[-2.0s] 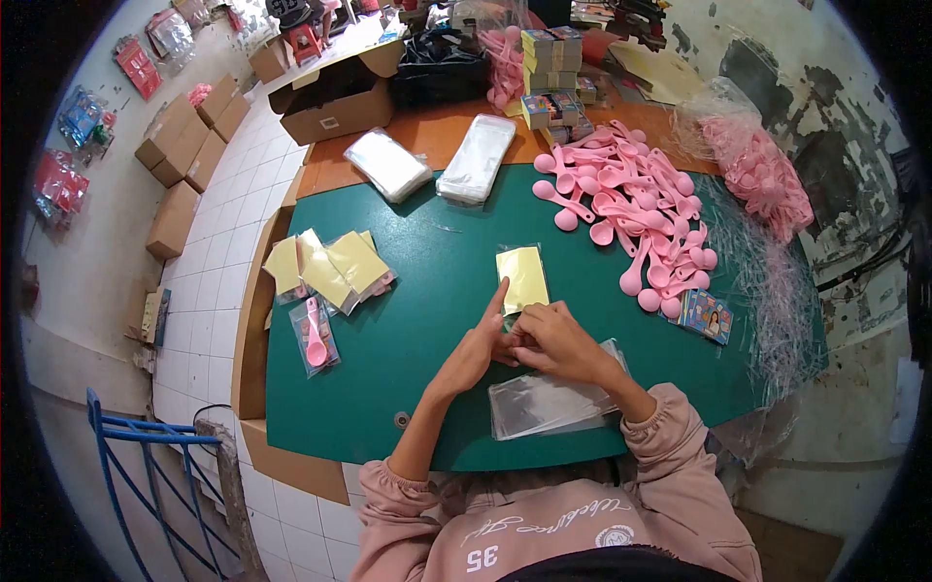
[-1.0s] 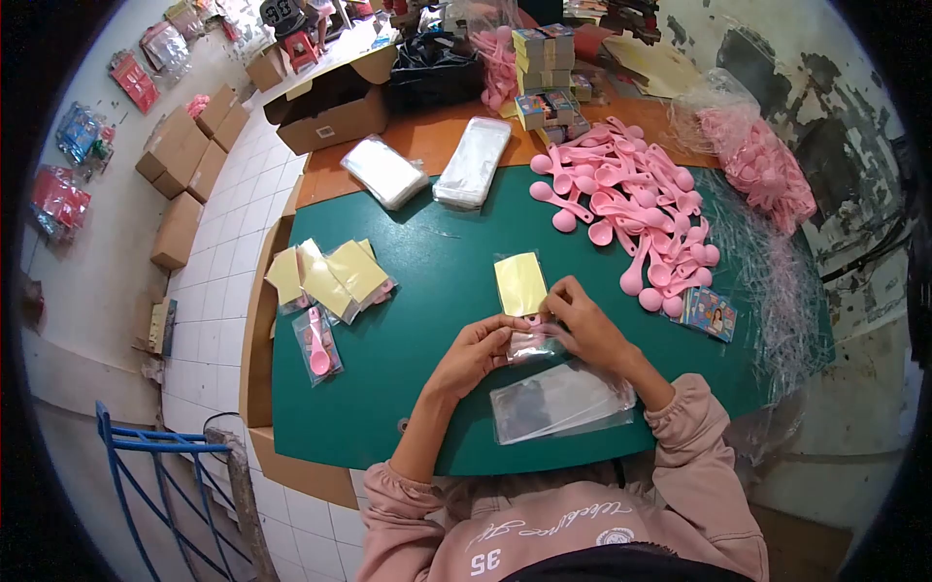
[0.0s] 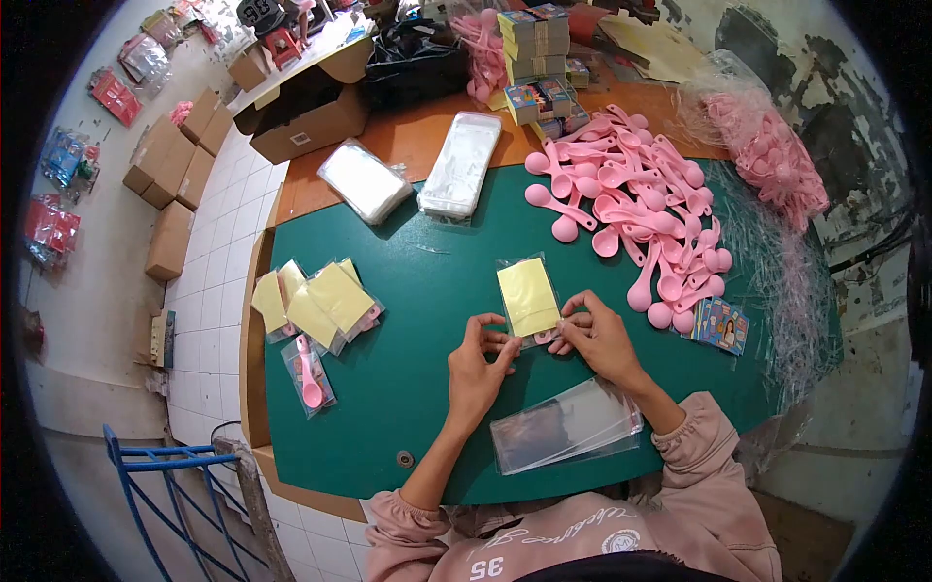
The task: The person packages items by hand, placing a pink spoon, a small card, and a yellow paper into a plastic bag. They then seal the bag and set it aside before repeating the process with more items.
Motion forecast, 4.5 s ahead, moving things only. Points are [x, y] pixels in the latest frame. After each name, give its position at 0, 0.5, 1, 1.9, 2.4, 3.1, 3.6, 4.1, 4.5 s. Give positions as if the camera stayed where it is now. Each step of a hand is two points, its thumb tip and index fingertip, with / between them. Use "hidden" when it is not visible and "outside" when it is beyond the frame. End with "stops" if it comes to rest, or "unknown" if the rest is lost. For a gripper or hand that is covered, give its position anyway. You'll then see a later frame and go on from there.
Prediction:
clear packet with yellow card and spoon: [529, 300] [528, 300] [428, 320] [305, 276] hidden hidden hidden hidden hidden
bunch of yellow-backed packets: [317, 303] [317, 303] [317, 303] [272, 294] hidden hidden hidden hidden hidden
clear packet showing pink spoon: [309, 375] [309, 375] [309, 375] [283, 364] hidden hidden hidden hidden hidden
pile of pink spoons: [638, 202] [638, 202] [638, 202] [640, 207] [641, 210] [651, 252] [643, 249] stops
pink plastic spoon: hidden hidden hidden hidden hidden [553, 299] [568, 296] [650, 369] [605, 386]
left hand: [518, 340]/[504, 325] [514, 337]/[513, 324] [409, 350]/[406, 321] [326, 303]/[295, 277] [235, 286]/[208, 283] [573, 405]/[565, 380] [579, 392]/[583, 365] [580, 403]/[581, 385] [570, 395]/[566, 386]
right hand: [561, 323]/[566, 316] [562, 322]/[557, 303] [558, 249]/[561, 219] unknown

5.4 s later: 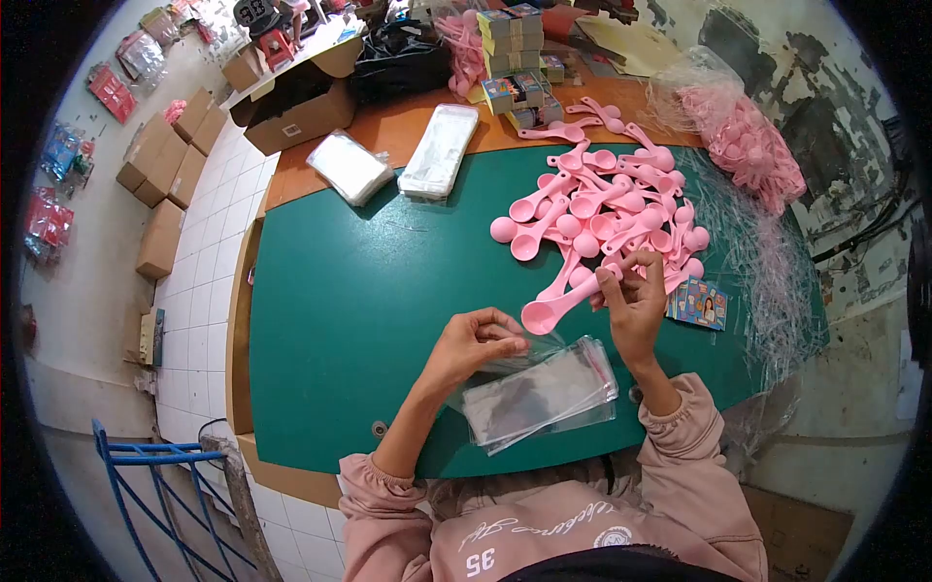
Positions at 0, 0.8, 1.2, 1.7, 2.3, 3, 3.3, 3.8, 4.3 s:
pink plastic spoon: [568, 300] [544, 316] [496, 359] [470, 362] [484, 364] [479, 373] [485, 375] [495, 378] [497, 352]
clear plastic bag: [507, 364] [507, 350] [506, 338] [495, 334] [501, 350] [505, 357] [515, 363] [519, 360] [510, 340]
picture card with yellow back: [700, 304] [700, 304] [700, 304] [706, 304] [553, 328] [538, 338] [520, 359] [531, 355] [505, 334]
left hand: [520, 340]/[518, 329] [514, 330]/[524, 340] [504, 308]/[527, 318] [485, 302]/[504, 313] [506, 314]/[516, 322] [514, 331]/[517, 337] [520, 335]/[529, 316] [521, 344]/[528, 313] [474, 364]/[479, 298]
right hand: [601, 271]/[622, 265] [575, 282]/[584, 276] [543, 374]/[530, 338] [719, 290]/[737, 282] [559, 322]/[563, 301] [546, 336]/[551, 322] [541, 342]/[544, 325] [556, 343]/[555, 325] [533, 327]/[544, 322]

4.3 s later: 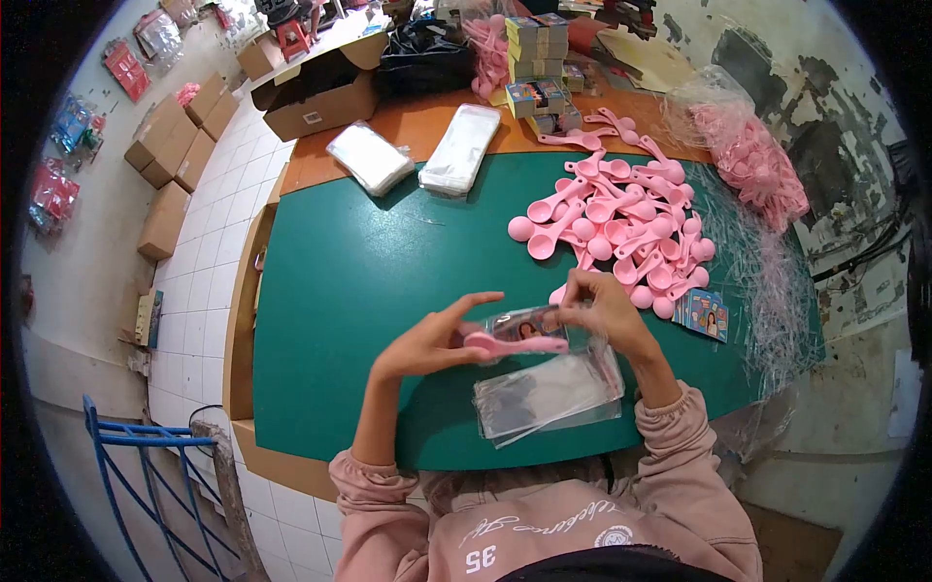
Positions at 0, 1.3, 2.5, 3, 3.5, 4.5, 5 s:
pink plastic spoon: [514, 345] [512, 334] hidden [485, 329] [488, 335] [494, 340] [508, 352]
clear plastic bag: [527, 333] [524, 324] [493, 325] [465, 321] [461, 322] [469, 326] [480, 334]
picture card with yellow back: [524, 326] [514, 315] [490, 316] [453, 302] [452, 311] [460, 314] [473, 320]
left hand: [492, 355]/[499, 291] [491, 337]/[493, 302] [467, 375]/[446, 346] [463, 356]/[447, 315] [471, 376]/[469, 343] [479, 367]/[490, 361] [465, 386]/[471, 372]
right hand: [549, 323]/[560, 319] [547, 317]/[557, 313] [502, 402]/[505, 386] [557, 419]/[560, 404] [513, 396]/[505, 379] [701, 257]/[705, 227] [520, 365]/[516, 350]

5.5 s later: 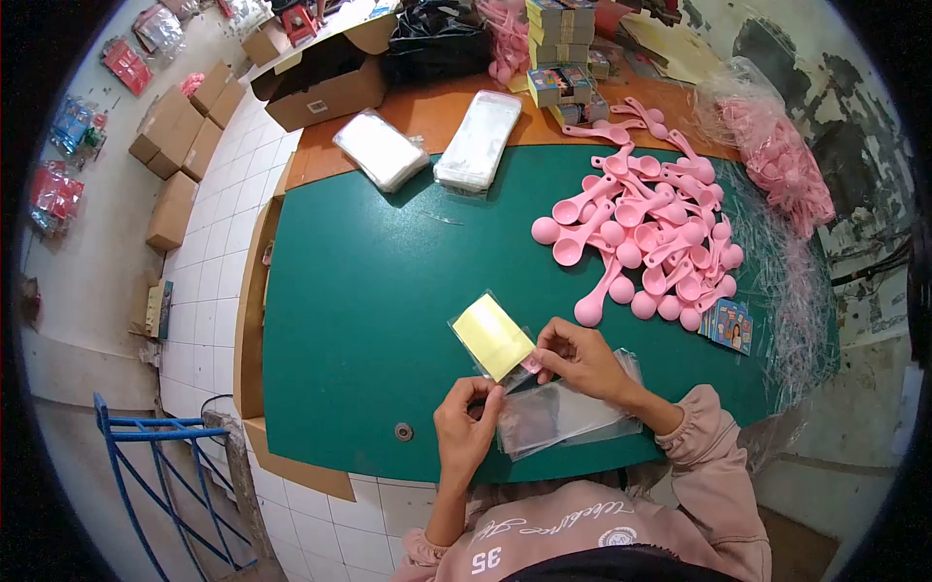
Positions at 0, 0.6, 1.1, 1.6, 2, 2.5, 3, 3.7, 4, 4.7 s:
clear plastic bag: [495, 340] [492, 341] [496, 345] [401, 330] [366, 316] stops
picture card with yellow back: [492, 336] [490, 335] [495, 339] [400, 324] [366, 311] stops
pink plastic spoon: [599, 294] [599, 294] [599, 294] [599, 293] [617, 304] [631, 285] [597, 262] [609, 273] [598, 292] [570, 318]
clear plastic bag: hidden hidden hidden [570, 402] [574, 400] [577, 397] [579, 372] [535, 342] [539, 340] [548, 329]
left hand: [500, 396]/[492, 390] [499, 389]/[478, 380] [477, 369]/[451, 357] [384, 338]/[365, 314] [595, 382]/[593, 357] [594, 381]/[593, 361] [594, 365]/[586, 358] [552, 306]/[548, 279] [557, 311]/[557, 285] [557, 312]/[561, 321]
right hand: [534, 355]/[540, 352] [531, 358]/[520, 338] [532, 369]/[517, 332] [621, 299]/[604, 280] [624, 296]/[614, 284] [633, 283]/[629, 266] [619, 284]/[612, 257] [639, 268]/[637, 257] [624, 276]/[634, 256] [606, 289]/[614, 286]

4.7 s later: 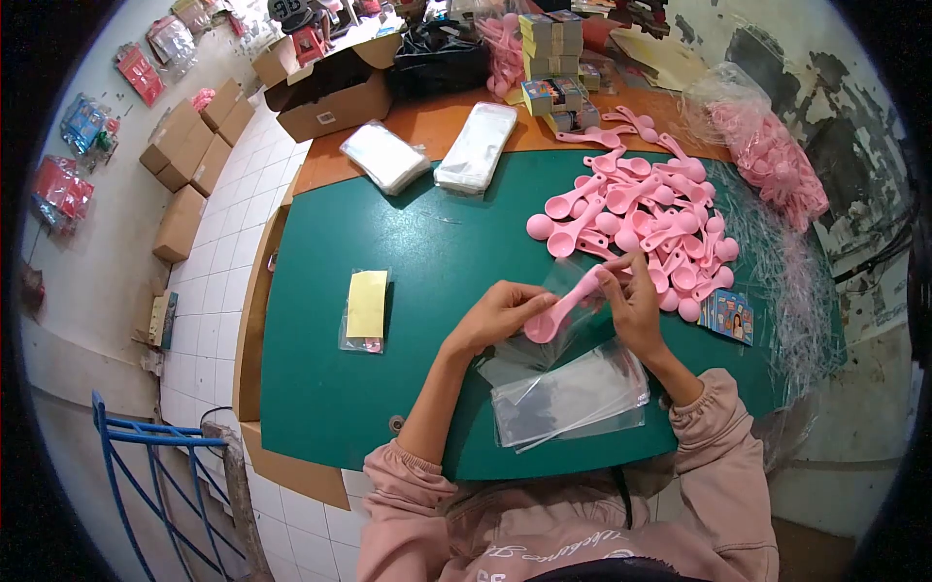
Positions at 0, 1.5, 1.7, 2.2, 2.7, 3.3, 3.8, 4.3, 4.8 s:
pink plastic spoon: [565, 306] [496, 343] [495, 345] [496, 347] [488, 341] [494, 353] [498, 367] [520, 335] [517, 296]
clear plastic bag: [545, 320] [528, 315] [528, 315] [524, 324] [511, 330] [520, 339] [516, 354] [536, 325] [500, 276]
picture card with yellow back: [728, 316] [725, 311] [728, 310] [746, 284] [564, 287] [564, 312] [533, 344] [537, 316] [496, 257]
left hand: [553, 301]/[557, 312] [524, 283]/[544, 298] [523, 284]/[543, 299] [527, 289]/[545, 302] [520, 286]/[531, 298] [533, 305]/[538, 315] [541, 323]/[545, 283] [508, 338]/[529, 294] [472, 305]/[470, 287]
right hand: [599, 273]/[607, 272] [746, 314]/[759, 304] [739, 315]/[750, 290] [763, 292]/[768, 279] [575, 266]/[569, 254] [568, 295]/[566, 283] [554, 335]/[545, 324] [568, 329]/[575, 322] [544, 325]/[533, 296]

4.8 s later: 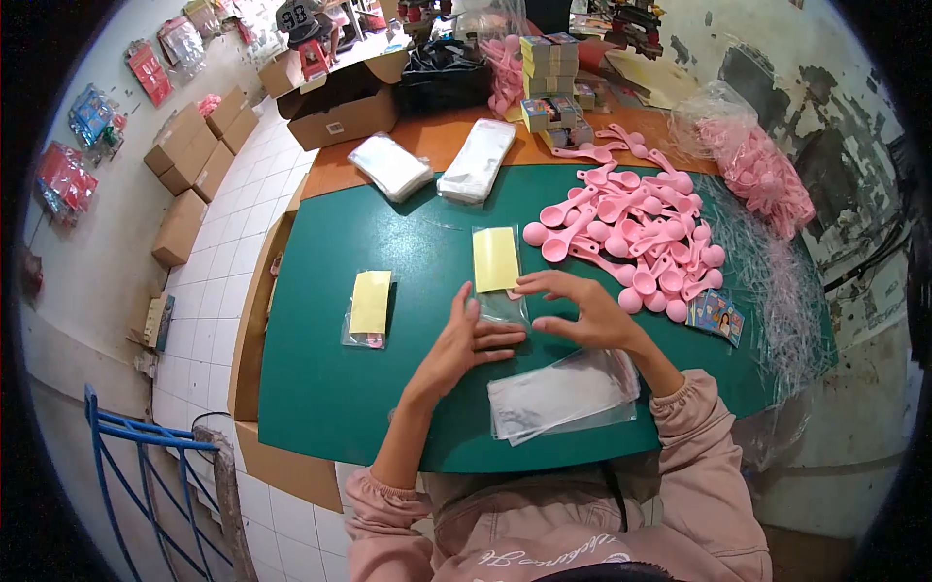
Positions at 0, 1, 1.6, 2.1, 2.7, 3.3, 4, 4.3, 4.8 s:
clear plastic bag: [368, 307] [368, 307] [368, 307] [368, 307] [368, 307] [368, 307] [368, 307] [368, 307] [292, 299]
picture card with yellow back: [370, 301] [370, 301] [370, 301] [370, 301] [370, 301] [370, 301] [370, 301] [370, 301] [292, 297]
pink plastic spoon: [514, 294] hidden hidden [512, 293] [521, 298] [529, 303] [528, 303] [516, 312] [355, 304]
clear plastic bag: [498, 276] [496, 275] [496, 275] [499, 280] [517, 280] [510, 275] [506, 277] [499, 284] [341, 280]
picture card with yellow back: [495, 259] [493, 261] [495, 262] [495, 262] [511, 260] [508, 270] [504, 271] [497, 278] [339, 277]
left hand: [473, 300]/[470, 287] [470, 307]/[464, 284] [478, 313]/[468, 282] [482, 317]/[497, 299] [478, 303]/[496, 286] [498, 310]/[491, 311] [493, 303]/[479, 297] [481, 310]/[476, 284] [331, 313]/[323, 293]
right hand: [539, 318]/[529, 291] [492, 347]/[497, 334] [493, 334]/[495, 323] [604, 295]/[602, 287] [540, 296]/[541, 280] [538, 299]/[541, 301] [534, 291]/[540, 288] [542, 284]/[536, 261] [593, 238]/[589, 229]

